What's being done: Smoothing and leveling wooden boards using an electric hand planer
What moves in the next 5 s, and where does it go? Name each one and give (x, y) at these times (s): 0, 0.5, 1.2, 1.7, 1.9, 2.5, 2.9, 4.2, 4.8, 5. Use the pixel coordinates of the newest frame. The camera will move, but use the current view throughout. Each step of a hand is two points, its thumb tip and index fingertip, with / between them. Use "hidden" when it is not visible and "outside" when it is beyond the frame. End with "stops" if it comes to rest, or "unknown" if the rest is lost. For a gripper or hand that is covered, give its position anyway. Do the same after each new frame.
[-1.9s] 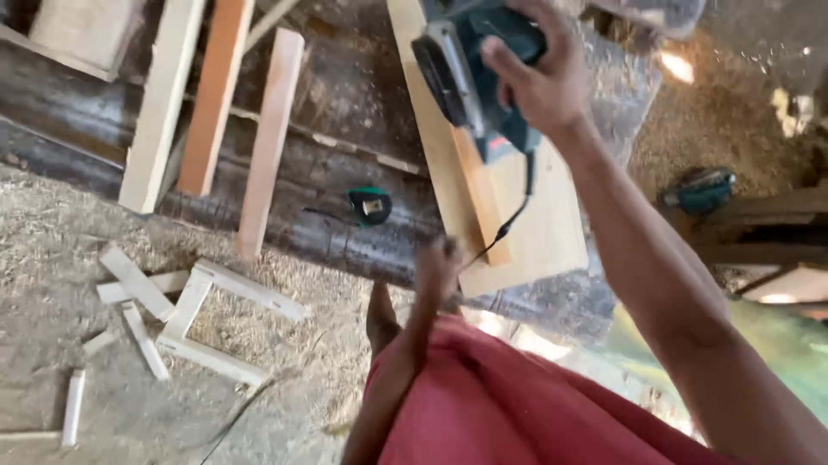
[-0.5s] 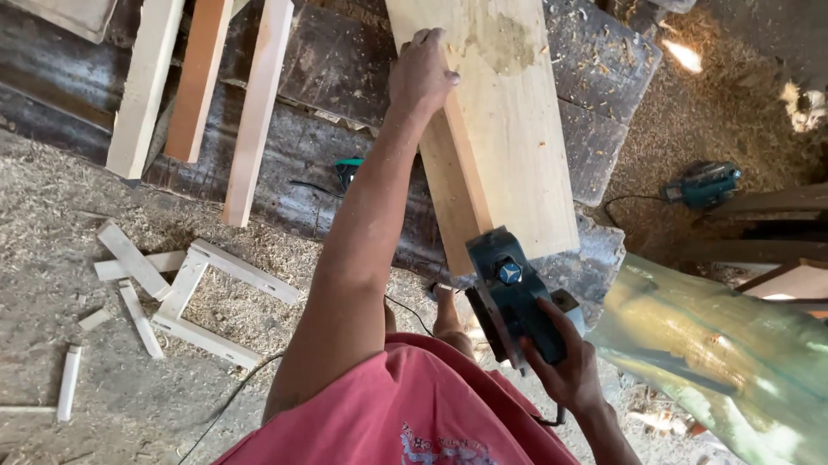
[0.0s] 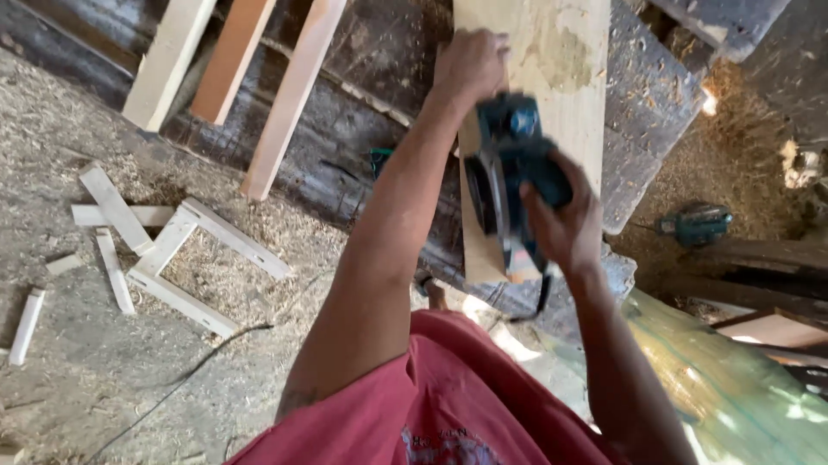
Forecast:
teal electric hand planer: (517, 178) (532, 321) (508, 233) (499, 172) (504, 171) (509, 129) outside (525, 286) (502, 158) (503, 140)
light orange wooden strip: (502, 88) (503, 157) (500, 134) (494, 63) (503, 255) (514, 244) (518, 161) (505, 155) (502, 247) (507, 250)
left hand: (508, 52)/(506, 40) (514, 82)/(501, 36) (521, 59)/(500, 40) (450, 59)/(439, 17) (492, 257)/(483, 237) (525, 263)/(503, 243) (526, 262)/(502, 244) (507, 82)/(497, 15) (520, 8)/(496, 23) (493, 14)/outside
right hand: (529, 188)/(553, 150) (544, 367)/(560, 326) (523, 262)/(539, 221) (517, 183)/(532, 141) (524, 182)/(538, 140) (522, 135)/(541, 94) outside (534, 317)/(553, 280) (519, 167)/(536, 130) (521, 146)/(536, 110)

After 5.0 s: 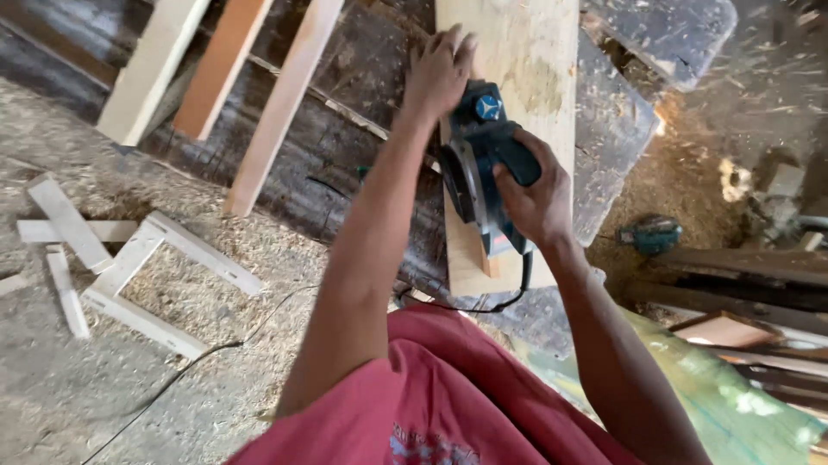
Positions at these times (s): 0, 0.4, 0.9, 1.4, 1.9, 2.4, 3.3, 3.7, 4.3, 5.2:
teal electric hand planer: (485, 161) (485, 167) (478, 94) (543, 141) (564, 309) (554, 292) (540, 287) (537, 288) (577, 332) (549, 338)
light orange wooden strip: (490, 264) (476, 68) (493, 211) (469, 164) (358, 125) (282, 91) (303, 69) (285, 108) stops
reddish-brown wooden strip: (228, 52) (228, 52) (228, 52) (228, 52) (228, 52) (228, 52) (228, 52) outside (512, 216) (514, 185)
left hand: (471, 45)/(464, 25) (501, 266)/(478, 243) (494, 262)/(482, 268) (482, 267)/(475, 242) (359, 218)/(331, 188) (273, 189)/(237, 138) (280, 149)/(257, 131) (235, 105)/(200, 64) (505, 209)/(484, 216) (500, 109)/(490, 55)
right hand: (501, 167)/(514, 134) (501, 171)/(514, 135) (493, 82)/(509, 50) (581, 132)/(598, 100) (581, 301)/(593, 279) (576, 285)/(591, 266) (560, 281)/(577, 267) (556, 282)/(573, 267) (590, 330)/(604, 308) (552, 374)/(569, 337)

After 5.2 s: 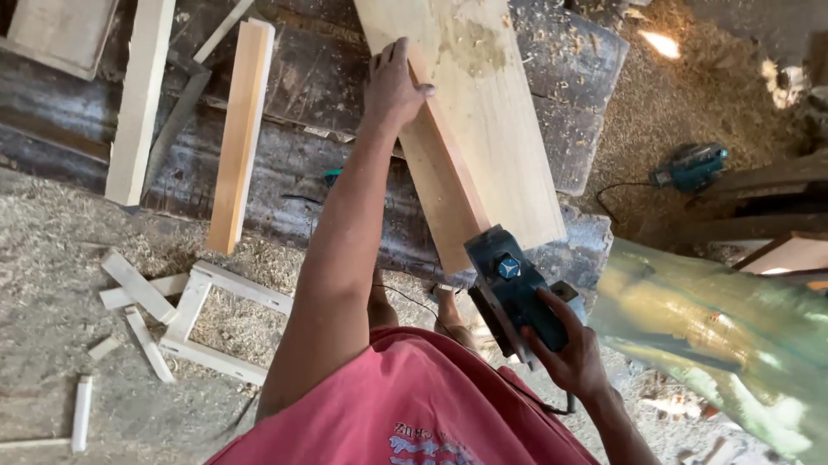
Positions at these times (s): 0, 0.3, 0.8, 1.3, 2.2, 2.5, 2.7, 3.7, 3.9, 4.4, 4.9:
teal electric hand planer: (520, 297) (490, 255) (434, 158) (417, 136) (450, 82) (560, 232) (559, 268) (464, 184) (445, 148) (428, 117) (413, 73)
reddish-brown wooden strip: (449, 155) (438, 140) (410, 88) (390, 59) (424, 147) (448, 143) (457, 137) (442, 105) (429, 69) (401, 33) (482, 189)
left hand: (431, 85)/(404, 38) (432, 85)/(400, 36) (406, 29)/(406, 40) (466, 232)/(458, 231) (476, 211)/(446, 204) (507, 195)/(455, 182) (463, 137)/(442, 136) (440, 40)/(415, 24) (421, 11)/(406, 4) (459, 221)/(445, 207) (497, 224)/(487, 231)
right hand: (528, 333)/(542, 292) (503, 285)/(515, 244) (451, 168)/(461, 129) (430, 138)/(437, 99) (477, 74)/(493, 30) (573, 238)/(595, 199) (572, 296)/(584, 253) (477, 198)/(489, 163) (458, 154)/(468, 117) (435, 113)/(443, 76) (419, 63)/(430, 28)

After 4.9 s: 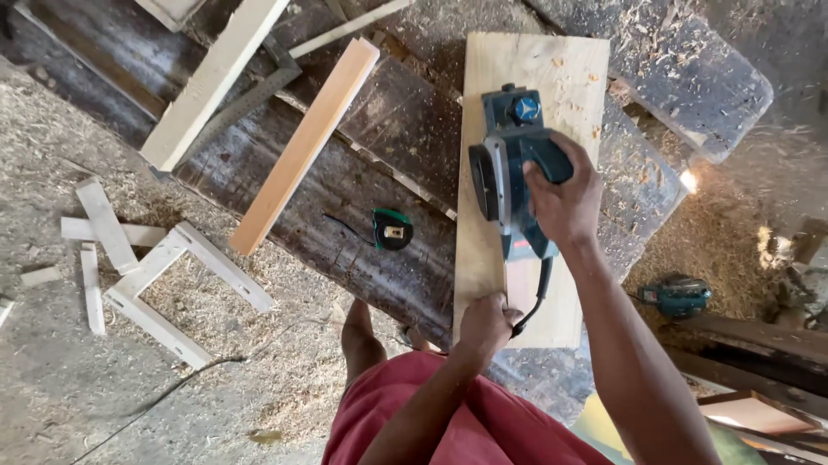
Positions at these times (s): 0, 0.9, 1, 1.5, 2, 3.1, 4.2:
teal electric hand planer: (516, 168) (546, 354) (543, 364) (536, 314) (519, 244) (519, 177) (627, 370)
reddish-brown wooden strip: (519, 278) (525, 222) (524, 217) (521, 204) (513, 153) (522, 278) (559, 249)
left hand: (519, 313)/(506, 315) (522, 138)/(516, 96) (530, 143)/(524, 88) (524, 141)/(515, 89) (539, 90)/(506, 108) (522, 300)/(505, 289) (538, 256)/(526, 222)
right hand: (528, 164)/(549, 135) (557, 386)/(576, 344) (545, 399)/(565, 360) (539, 344)/(559, 306) (531, 252)/(551, 219) (529, 173)/(556, 145) (644, 380)/(662, 347)

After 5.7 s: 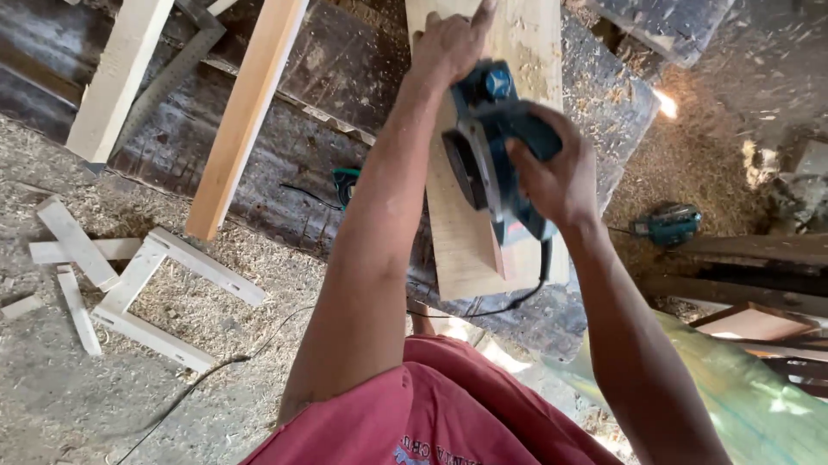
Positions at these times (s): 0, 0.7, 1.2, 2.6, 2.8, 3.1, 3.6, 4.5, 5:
teal electric hand planer: (501, 149) (485, 82) (546, 184) (505, 139) (496, 136) (495, 114) (510, 24) hidden hidden
reddish-brown wooden strip: (501, 258) (499, 209) (488, 139) (488, 139) (508, 248) (511, 236) (501, 186) (249, 153) (191, 82)
left hand: (489, 9)/(469, 58) (507, 259)/(499, 259) (452, 196)/(464, 209) (436, 60)/(434, 48) (513, 257)/(495, 263) (522, 267)/(503, 271) (513, 269)/(499, 253) (274, 260)/(250, 233) (190, 181)/(178, 170)
right hand: (515, 141)/(525, 104) (504, 67)/(520, 39) (579, 197)/(598, 152) (514, 130)/(530, 93) (504, 130)/(526, 94) (509, 105)/(532, 72) outside unknown

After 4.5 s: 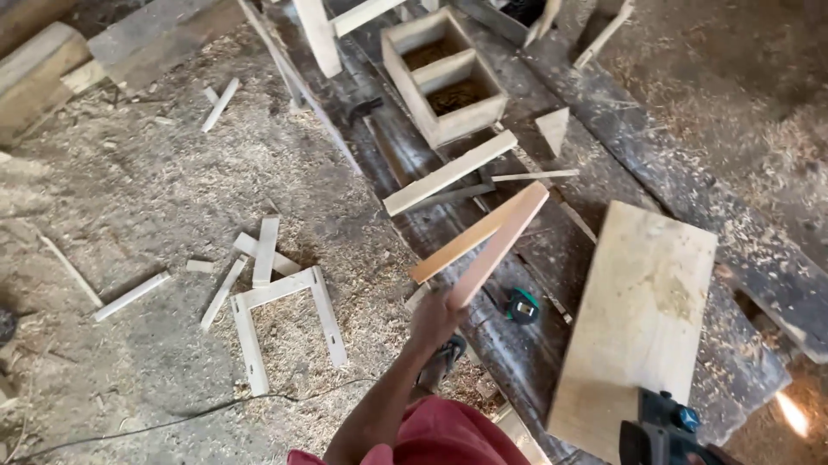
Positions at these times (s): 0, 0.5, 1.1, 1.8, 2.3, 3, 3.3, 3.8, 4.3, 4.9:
teal electric hand planer: hidden hidden (661, 441) (657, 454) outside outside (653, 417) (671, 329) (676, 296) outside
reddish-brown wooden strip: (498, 245) (478, 202) (490, 199) (475, 207) stops
pale cream wooden strip: (450, 173) (450, 173) (450, 173) (534, 224) (631, 338) (628, 355) (636, 338) (666, 278) (618, 395) (641, 343)
left hand: (471, 309)/(457, 288) (448, 244)/(439, 236) (459, 226)/(446, 209) (495, 276)/(514, 273) (636, 380)/(609, 367) (646, 307)/(657, 278) (648, 306)/(652, 280) (625, 280)/(616, 267) (604, 434)/(596, 431) (649, 298)/(651, 272)

